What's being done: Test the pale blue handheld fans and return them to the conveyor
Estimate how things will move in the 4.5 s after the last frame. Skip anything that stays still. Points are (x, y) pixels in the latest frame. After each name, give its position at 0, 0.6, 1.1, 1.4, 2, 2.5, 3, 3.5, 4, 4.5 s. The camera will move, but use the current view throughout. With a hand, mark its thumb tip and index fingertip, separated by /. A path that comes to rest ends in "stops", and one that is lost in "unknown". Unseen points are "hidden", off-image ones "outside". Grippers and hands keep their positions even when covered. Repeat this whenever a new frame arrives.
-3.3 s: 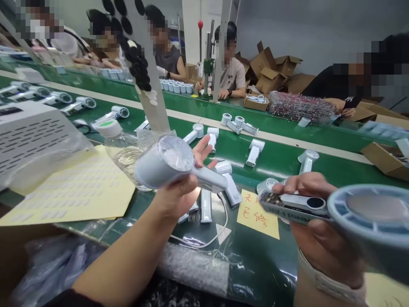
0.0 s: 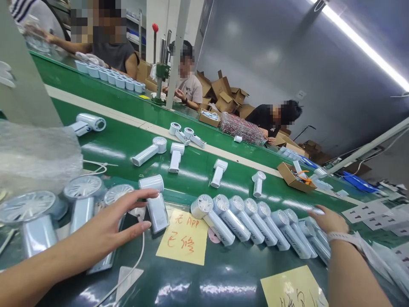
pale blue handheld fan: (219, 172) (219, 172) (203, 169) (203, 163) (137, 198) (147, 207) (140, 212) (131, 214) (122, 198) (108, 196)
pale blue handheld fan: (258, 183) (215, 170) (196, 174) (184, 167) hidden hidden outside hidden hidden hidden
white charging cable: (131, 271) (131, 271) (131, 271) (131, 271) (131, 271) (131, 271) (131, 271) (131, 271) outside outside
left hand: (153, 219)/(160, 195) (147, 234)/(159, 207) (143, 232)/(155, 206) (143, 218)/(156, 205) (79, 196)/(127, 206) (108, 210)/(145, 202) (118, 202)/(141, 212) (36, 221)/(140, 216) (24, 196)/(109, 208) outside/(89, 206)
right hand: (302, 205)/(304, 204) (213, 181)/(217, 178) (192, 185)/(198, 181) (201, 175)/(205, 181) (161, 219)/(158, 206) (130, 230)/(138, 226) outside (162, 217)/(164, 221) (136, 235)/(134, 215) (133, 243)/(129, 228)

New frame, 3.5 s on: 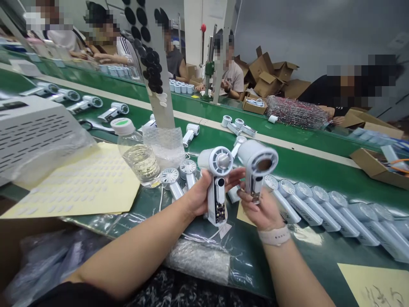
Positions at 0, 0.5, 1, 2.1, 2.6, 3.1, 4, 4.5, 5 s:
pale blue handheld fan: (216, 181) (209, 170) (202, 167) (196, 167) (199, 170) (203, 172) (202, 167) (204, 167) (211, 171)
pale blue handheld fan: (257, 169) (230, 168) (216, 164) (212, 162) (206, 161) (209, 161) (224, 164) (207, 162) (197, 169)
pale blue handheld fan: (238, 145) (238, 145) (238, 145) (238, 145) (238, 145) (238, 145) (238, 145) (238, 145) (258, 152)
pale blue handheld fan: (238, 145) (238, 145) (238, 145) (238, 145) (238, 145) (238, 145) (238, 145) (238, 145) (279, 155)
white charging cable: (206, 238) (205, 240) (205, 248) (209, 252) (203, 248) (207, 247) (211, 243) (213, 246) (213, 246)
left hand: (207, 169)/(235, 178) (198, 157)/(217, 171) (181, 154)/(209, 168) (177, 151)/(205, 169) (174, 164)/(208, 174) (177, 166)/(210, 177) (185, 151)/(210, 169) (180, 150)/(210, 165) (195, 153)/(217, 164)
right hand: (248, 182)/(247, 185) (222, 195)/(218, 182) (221, 200)/(215, 190) (214, 203)/(212, 216) (221, 195)/(222, 216) (224, 194)/(224, 216) (218, 198)/(211, 196) (284, 170)/(282, 175) (259, 161)/(263, 159)

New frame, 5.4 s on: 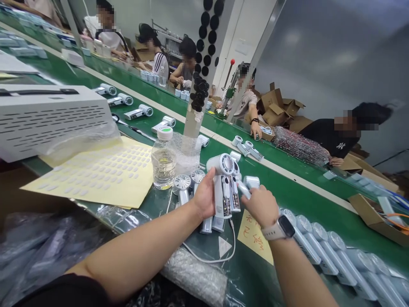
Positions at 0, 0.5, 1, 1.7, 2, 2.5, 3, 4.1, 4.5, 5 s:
pale blue handheld fan: (221, 183) (224, 187) (235, 202) (239, 208) (239, 208) (238, 208) (236, 206) (236, 204) stops
pale blue handheld fan: (234, 185) (241, 187) (252, 203) (257, 202) (257, 203) hidden hidden hidden hidden hidden
pale blue handheld fan: (252, 183) (256, 203) stops
left hand: (215, 166)/(233, 179) (213, 166)/(230, 188) (221, 177)/(239, 211) (230, 181)/(259, 208) (230, 182)/(258, 209) (231, 184)/(254, 204) (232, 182)/(254, 198) (230, 183)/(251, 199) (230, 183)/(251, 199) (231, 181)/(254, 197)
right hand: (245, 196)/(250, 199) (248, 212)/(247, 214) (248, 227)/(246, 218) (243, 231)/(239, 213) (242, 230)/(237, 215) (245, 226)/(242, 219) (245, 223)/(238, 210) (244, 222)/(242, 211) (245, 222)/(240, 213) (245, 226)/(238, 214)

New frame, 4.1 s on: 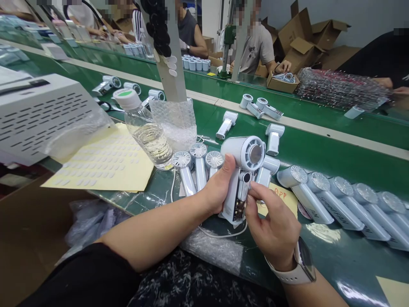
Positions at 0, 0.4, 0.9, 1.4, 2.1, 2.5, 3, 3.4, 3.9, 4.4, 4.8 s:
pale blue handheld fan: (240, 177) (239, 177) (238, 175) (237, 176) (248, 181) stops
left hand: (226, 152)/(261, 167) (225, 152)/(261, 167) (225, 149)/(264, 164) (222, 154)/(258, 160) (242, 164)/(266, 177) (248, 167)/(268, 179) (241, 162)/(264, 183) (244, 161)/(265, 182) (248, 166)/(263, 185) stops
right hand: (251, 197)/(245, 185) (252, 197)/(242, 188) (252, 201)/(240, 190) (250, 203)/(240, 186) (261, 193)/(254, 199) (260, 196)/(253, 203) (262, 194)/(256, 206) (259, 195)/(252, 202) (259, 195)/(253, 205) (260, 195)/(255, 206) (260, 196)/(253, 202)

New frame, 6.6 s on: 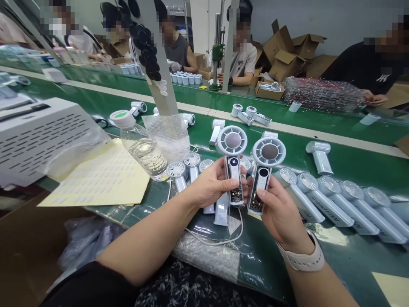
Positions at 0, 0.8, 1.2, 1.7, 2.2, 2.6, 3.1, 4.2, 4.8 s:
pale blue handheld fan: (264, 172) (265, 178) (267, 174) (268, 175) (267, 175) (264, 177) (262, 175) (280, 183) (294, 184)
pale blue handheld fan: (233, 164) (229, 166) (230, 165) (230, 164) (233, 166) (232, 167) (238, 167) (247, 173) (205, 194)
left hand: (242, 183)/(239, 162) (239, 178)/(238, 167) (243, 174)/(236, 166) (242, 178)/(237, 166) (248, 181)/(236, 166) (246, 182)/(237, 169) (238, 169)/(233, 164) (243, 187)/(249, 164) (219, 203)/(238, 190)
right hand: (255, 187)/(251, 176) (259, 185)/(253, 184) (262, 178)/(256, 178) (264, 177)/(258, 180) (277, 171)/(256, 177) (276, 173)/(257, 175) (272, 174)/(259, 169) (286, 173)/(276, 165) unknown

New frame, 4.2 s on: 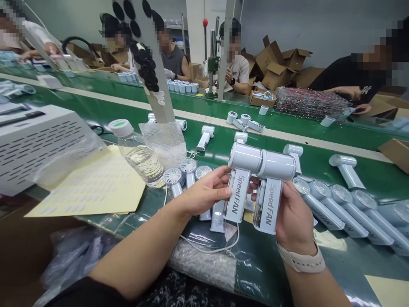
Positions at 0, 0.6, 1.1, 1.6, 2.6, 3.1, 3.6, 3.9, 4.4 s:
pale blue handheld fan: (273, 188) (285, 189) (299, 190) (257, 194) outside outside hidden hidden hidden
pale blue handheld fan: (242, 179) (201, 201) (203, 179) (238, 216) (384, 171) (396, 225) hidden hidden hidden
pale blue handheld fan: (294, 157) (294, 157) (294, 157) (294, 157) (294, 157) (294, 157) (308, 139) hidden (212, 167)
pale blue handheld fan: (346, 171) (346, 171) (346, 171) (346, 171) (346, 171) (346, 171) (331, 158) (291, 140) (222, 162)
left hand: (237, 192)/(243, 170) (213, 209)/(233, 196) (215, 191)/(230, 183) (250, 210)/(237, 155) (237, 188)/(233, 161) unknown

